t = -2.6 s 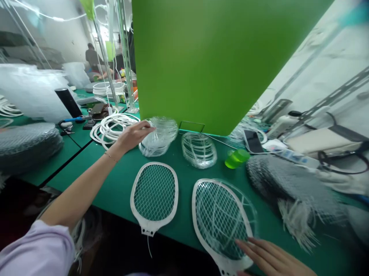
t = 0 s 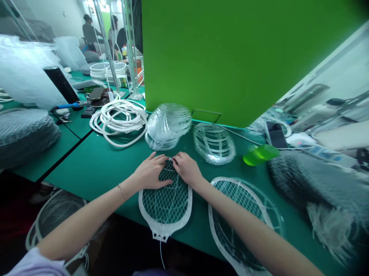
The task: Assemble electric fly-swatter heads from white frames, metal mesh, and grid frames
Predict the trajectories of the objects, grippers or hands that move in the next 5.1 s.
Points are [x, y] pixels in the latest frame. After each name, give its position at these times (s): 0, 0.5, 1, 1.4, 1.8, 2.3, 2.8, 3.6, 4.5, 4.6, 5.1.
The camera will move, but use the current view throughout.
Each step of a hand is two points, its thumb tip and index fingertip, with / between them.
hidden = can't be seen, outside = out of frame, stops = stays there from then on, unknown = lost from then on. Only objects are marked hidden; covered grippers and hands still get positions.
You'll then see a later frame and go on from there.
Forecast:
clear plastic grid frame: [248, 220] [248, 220] [248, 220] [248, 220] [248, 220] [248, 220] [244, 222] [290, 231] [273, 193] [287, 205] [277, 250]
left hand: [173, 182]/[170, 165] [173, 181]/[172, 166] [171, 191]/[170, 169] [153, 226]/[170, 179] [153, 226]/[172, 179] [152, 223]/[173, 178] [225, 210]/[227, 187] [252, 172]/[246, 169] [282, 220]/[244, 177] [271, 208]/[246, 178] [257, 202]/[243, 180]
right hand: [173, 160]/[173, 162] [172, 164]/[173, 166] [169, 225]/[170, 227] [170, 225]/[171, 229] [169, 224]/[171, 228] [168, 228]/[170, 231] [257, 190]/[258, 191] outside [349, 269]/[327, 259] outside/[325, 275] [293, 192]/[270, 181]

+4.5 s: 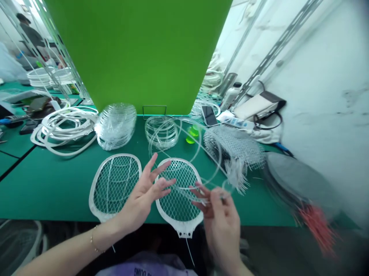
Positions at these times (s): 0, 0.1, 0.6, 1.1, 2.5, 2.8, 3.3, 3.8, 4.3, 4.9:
clear plastic grid frame: [187, 159] [190, 165] [189, 199] [184, 192] [181, 192] [180, 191] [181, 191] [181, 190] [181, 190] [197, 177]
left hand: [162, 174]/[158, 153] [160, 168]/[159, 153] [169, 169]/[168, 156] [178, 174]/[175, 164] [180, 181]/[178, 166] [180, 181]/[177, 167] [181, 196]/[181, 174] [177, 223]/[182, 182] [180, 220]/[182, 180] [163, 167]/[159, 156]
right hand: [211, 192]/[207, 191] [217, 210]/[209, 203] [192, 155]/[187, 152] [180, 157]/[177, 157] [182, 161]/[178, 164] [185, 182]/[182, 179] [186, 227]/[187, 222] [185, 227]/[185, 220] [187, 225]/[186, 218] [211, 207]/[200, 204]

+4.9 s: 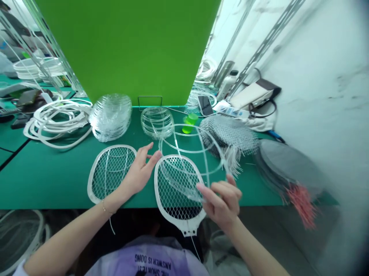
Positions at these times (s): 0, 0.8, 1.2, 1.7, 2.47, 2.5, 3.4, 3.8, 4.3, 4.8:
clear plastic grid frame: [191, 163] [205, 169] [174, 191] [170, 181] stops
left hand: [157, 153]/[155, 144] [163, 173]/[163, 159] [155, 168]/[159, 170] [166, 163]/[167, 156] [166, 170]/[168, 158] [166, 170]/[168, 158] [167, 170]/[168, 157] stops
right hand: [204, 188]/[193, 184] [204, 195]/[205, 195] [201, 161]/[201, 151] [173, 148]/[172, 151] [169, 151]/[165, 153] [169, 151]/[166, 153] [169, 151]/[168, 153] stops

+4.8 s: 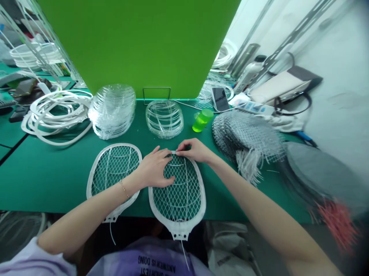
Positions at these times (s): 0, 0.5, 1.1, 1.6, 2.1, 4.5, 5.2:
white swatter frame with diamond mesh: [177, 189] [177, 189] [177, 189] [176, 180] [174, 182] stops
clear plastic grid frame: [177, 188] [177, 186] [177, 188] [176, 180] [177, 179] [174, 182] [174, 182]
fine metal mesh with red wire: hidden hidden hidden hidden hidden [195, 179] [174, 181]
left hand: [175, 178]/[174, 160] [177, 179]/[174, 159] [178, 211]/[182, 174] [176, 212]/[182, 168] [176, 211]/[183, 169] [149, 206]/[153, 196] [153, 205]/[155, 185]
right hand: [175, 154]/[177, 153] [174, 152]/[178, 145] [184, 227]/[186, 224] [185, 217]/[185, 212] [184, 213]/[189, 215] [221, 173]/[221, 171] [188, 169]/[193, 171]

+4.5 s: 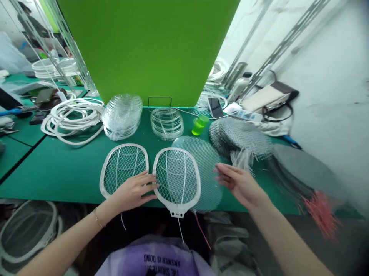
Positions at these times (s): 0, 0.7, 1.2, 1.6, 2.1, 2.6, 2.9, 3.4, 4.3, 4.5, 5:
fine metal mesh with red wire: [196, 173] [178, 176] stops
left hand: [156, 195]/[160, 188] [160, 196]/[162, 179] [160, 197]/[162, 179] [182, 197]/[183, 175] [181, 199]/[187, 179] [179, 207]/[187, 182] [177, 208]/[187, 185] [176, 208]/[189, 189] [178, 209]/[187, 195] stops
right hand: [218, 166]/[218, 166] [190, 166]/[194, 168] [194, 171]/[195, 165] [195, 182]/[189, 175] [190, 228]/[192, 214] [184, 226]/[180, 222] [185, 227]/[178, 221] [187, 228]/[186, 221] [179, 227]/[172, 224] stops

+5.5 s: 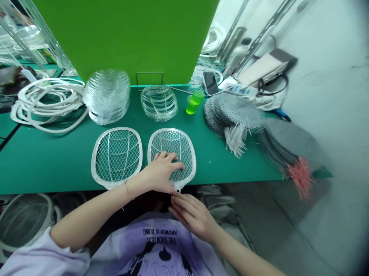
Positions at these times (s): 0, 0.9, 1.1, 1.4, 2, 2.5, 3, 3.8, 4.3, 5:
white swatter frame with diamond mesh: [117, 156] [117, 156] [117, 156] [117, 156] [117, 156] [117, 156] [117, 156] [117, 156] [118, 160] [162, 157]
clear plastic grid frame: [117, 156] [117, 156] [117, 156] [117, 156] [117, 156] [117, 156] [117, 156] [117, 156] [118, 159] [162, 156]
left hand: [173, 186]/[183, 171] [174, 187]/[185, 167] [174, 188]/[184, 168] [173, 181]/[185, 160] [102, 189]/[121, 165] [117, 193]/[128, 181] [121, 190]/[128, 186] [121, 190]/[125, 191] [41, 190]/[42, 182] [133, 155]/[134, 150]
right hand: [174, 212]/[170, 204] [179, 204]/[174, 205] [180, 206]/[174, 207] [180, 198]/[174, 198] [197, 218]/[190, 211] [137, 199]/[128, 196] [127, 199]/[116, 197] [128, 193]/[125, 203] [105, 188]/[103, 183] [194, 156]/[190, 152]

